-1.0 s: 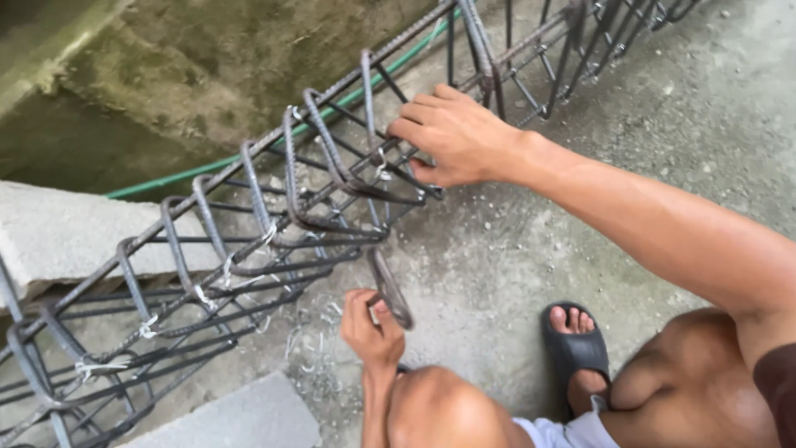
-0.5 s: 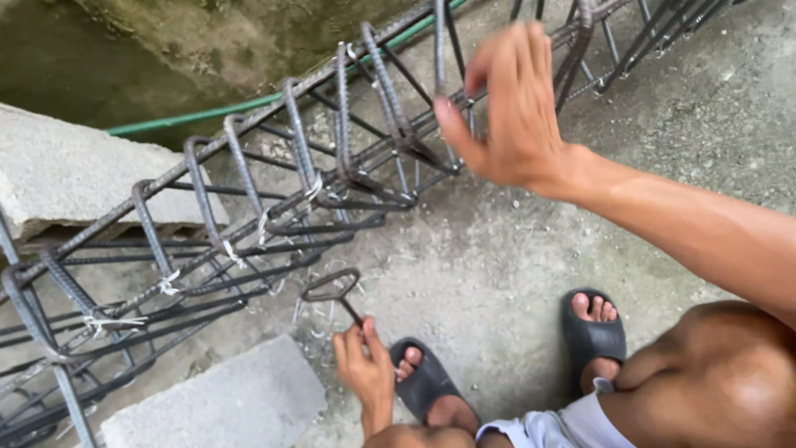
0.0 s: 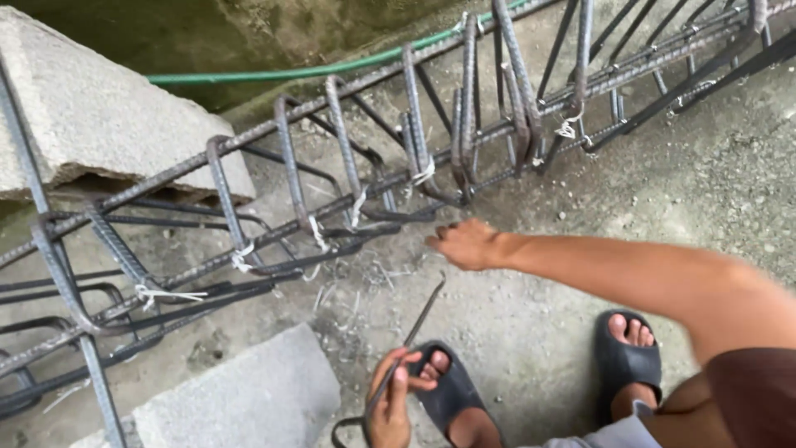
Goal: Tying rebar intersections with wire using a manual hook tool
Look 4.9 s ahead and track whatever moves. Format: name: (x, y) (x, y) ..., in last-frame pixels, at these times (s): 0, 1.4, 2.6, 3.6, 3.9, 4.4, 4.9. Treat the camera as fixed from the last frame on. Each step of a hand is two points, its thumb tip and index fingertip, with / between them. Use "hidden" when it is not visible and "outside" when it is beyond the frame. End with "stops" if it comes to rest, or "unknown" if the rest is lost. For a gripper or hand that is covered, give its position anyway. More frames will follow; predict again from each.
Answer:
metal rebar hook tool: (393, 366) (452, 362) (457, 344) (425, 268) (452, 238) (488, 249) (503, 264)
short piece of tie wire: hidden (435, 271) (476, 328) (480, 275) (482, 274) hidden hidden
left hand: (398, 373)/(404, 353) (445, 395)/(455, 363) (429, 369)/(470, 364) (466, 320)/(463, 285) (487, 296)/(485, 286) (480, 300)/(478, 302) (463, 281)/(467, 274)
right hand: (452, 252)/(436, 239) (460, 260)/(463, 256) (474, 295)/(469, 285) (491, 252)/(510, 248) (486, 253)/(503, 246) (488, 250)/(501, 262) (498, 227)/(505, 252)

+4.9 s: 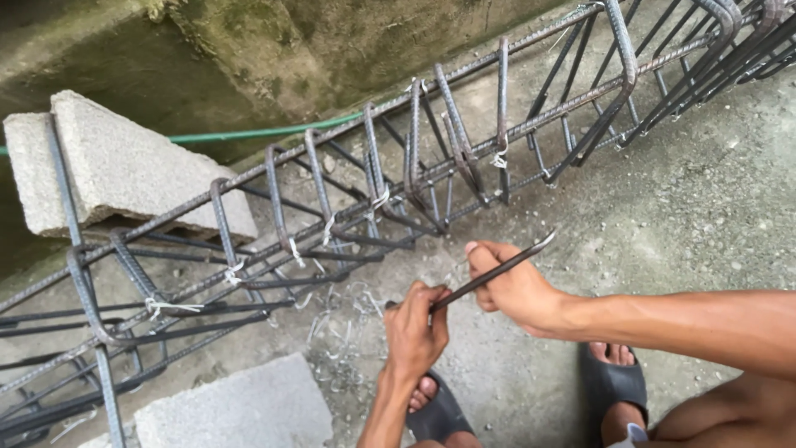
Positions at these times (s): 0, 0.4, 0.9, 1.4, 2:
metal rebar hook tool: (476, 283) (484, 295) (471, 308) (436, 294) (364, 278)
left hand: (442, 299)/(444, 291) (447, 318)/(451, 306) (435, 327)/(444, 313) (420, 315)/(424, 304) (390, 312)/(386, 307)
right hand: (472, 250)/(479, 272) (452, 262)/(464, 258) (455, 271)/(487, 308) (447, 273)/(477, 309) (415, 244)/(443, 257)

